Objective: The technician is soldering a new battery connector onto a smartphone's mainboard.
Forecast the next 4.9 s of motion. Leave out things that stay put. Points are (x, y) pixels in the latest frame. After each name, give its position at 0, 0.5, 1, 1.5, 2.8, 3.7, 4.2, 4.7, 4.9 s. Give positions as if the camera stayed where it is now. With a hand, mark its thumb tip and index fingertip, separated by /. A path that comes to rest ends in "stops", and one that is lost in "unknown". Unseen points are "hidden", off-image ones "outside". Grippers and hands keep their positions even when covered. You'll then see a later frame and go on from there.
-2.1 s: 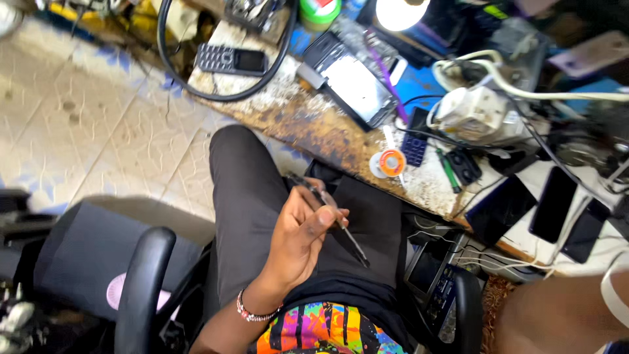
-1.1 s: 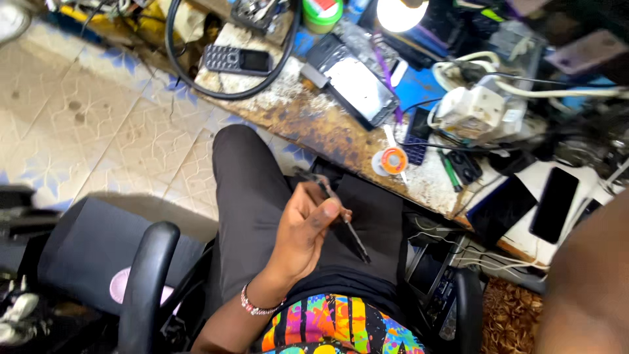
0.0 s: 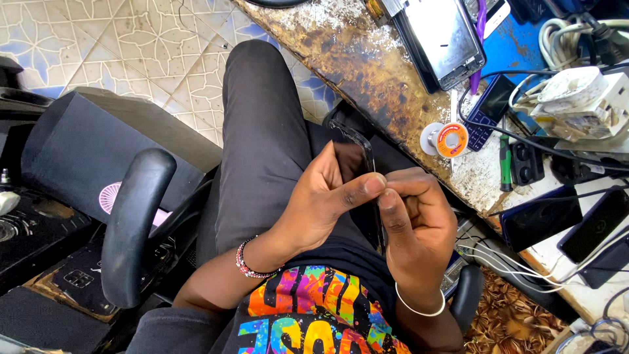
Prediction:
left hand: (378, 179)/(359, 166) (377, 181)/(360, 166) (379, 181)/(362, 166) (379, 177)/(361, 162) (380, 173)/(361, 158) (380, 172)/(359, 160) (371, 170)/(361, 152) stops

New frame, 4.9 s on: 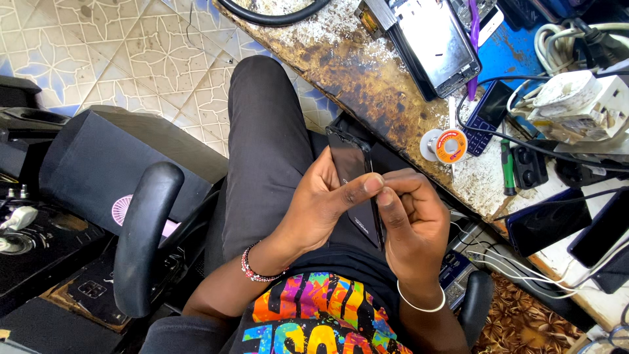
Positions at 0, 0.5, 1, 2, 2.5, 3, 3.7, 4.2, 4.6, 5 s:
opened black Oppo smartphone: (357, 184) (326, 186) (336, 197) (330, 203) (355, 195) (354, 192) (312, 179) (318, 178) (323, 177) (327, 177)
left hand: (369, 177)/(358, 161) (302, 149)/(346, 137) (278, 160)/(402, 151) (282, 177)/(358, 165) (357, 190)/(349, 169) (355, 192)/(351, 171) (292, 135)/(331, 134) (305, 138)/(333, 139) (319, 141)/(329, 138) (338, 151)/(335, 129)
right hand: (387, 190)/(382, 189) (332, 235)/(354, 203) (324, 258)/(344, 234) (340, 273)/(359, 231) (378, 207)/(371, 201) (376, 204)/(373, 201) (444, 51)/(451, 46) (443, 49)/(447, 56) (468, 44)/(472, 48) (477, 44)/(481, 47)

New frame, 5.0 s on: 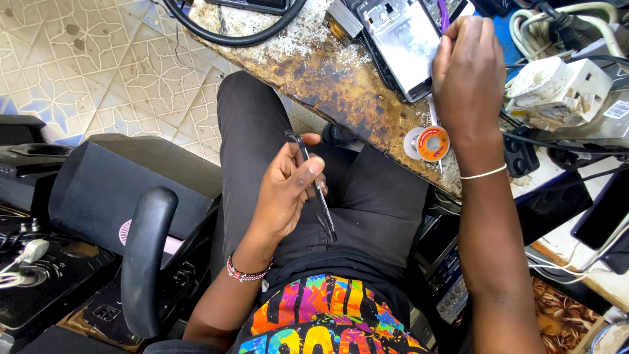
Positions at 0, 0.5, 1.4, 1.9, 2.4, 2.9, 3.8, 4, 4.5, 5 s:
opened black Oppo smartphone: (313, 186) (304, 165) (294, 183) (295, 188) (296, 187) (296, 209) (321, 214) (320, 216) stops
phone back housing with silver lining: (403, 44) (413, 53) (364, 121) (372, 122) (377, 118) (390, 136) (404, 132) (407, 135) stops
left hand: (319, 160)/(317, 138) (303, 134)/(322, 112) (303, 176)/(324, 125) (301, 193)/(326, 136) (301, 197)/(326, 136) (301, 251)/(326, 148) (330, 238)/(346, 144) (324, 230)/(353, 145) (330, 234)/(356, 145) (330, 229)/(355, 147)
right hand: (447, 39)/(451, 42) (463, 57)/(462, 58) (420, 162)/(417, 162) (382, 188)/(374, 173) (393, 190)/(381, 189) (419, 192)/(418, 187) (379, 171)/(381, 164) (381, 178)/(383, 166) (381, 178)/(380, 175) (380, 173)/(381, 171)

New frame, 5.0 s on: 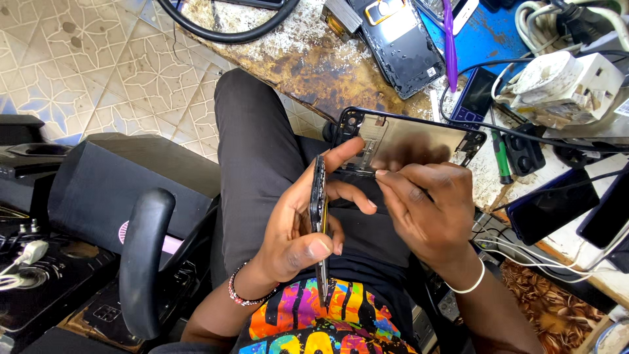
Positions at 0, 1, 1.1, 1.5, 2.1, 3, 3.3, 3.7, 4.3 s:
left hand: (327, 240)/(354, 149) (330, 238)/(353, 145) (331, 239)/(354, 146) (333, 241)/(355, 147) (332, 243)/(353, 147) (340, 247)/(356, 156) (330, 248)/(352, 155) (327, 262)/(346, 157) (333, 262)/(356, 157)

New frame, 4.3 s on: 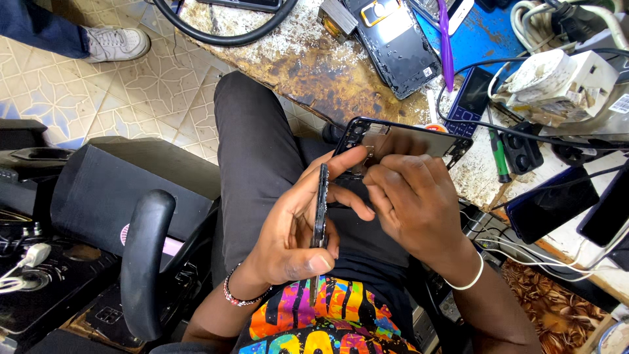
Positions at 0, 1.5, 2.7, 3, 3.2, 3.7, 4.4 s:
opened black Oppo smartphone: (320, 230) (290, 210) (279, 163) (300, 161) (314, 160) (328, 151) (329, 148)
phone back housing with silver lining: (400, 151) (366, 160) (360, 143) (346, 144) (342, 147) (329, 150) (330, 147)
left hand: (328, 260)/(352, 157) (293, 221)/(331, 153) (273, 149)/(259, 125) (289, 158)/(281, 120) (302, 161)/(293, 110) (316, 160)/(294, 102) (335, 172)/(282, 107)
right hand: (373, 176)/(372, 179) (405, 156)/(399, 150) (401, 168)/(393, 154) (373, 176)/(371, 159) (363, 181)/(362, 162) (352, 185)/(353, 162) (353, 185)/(356, 160)

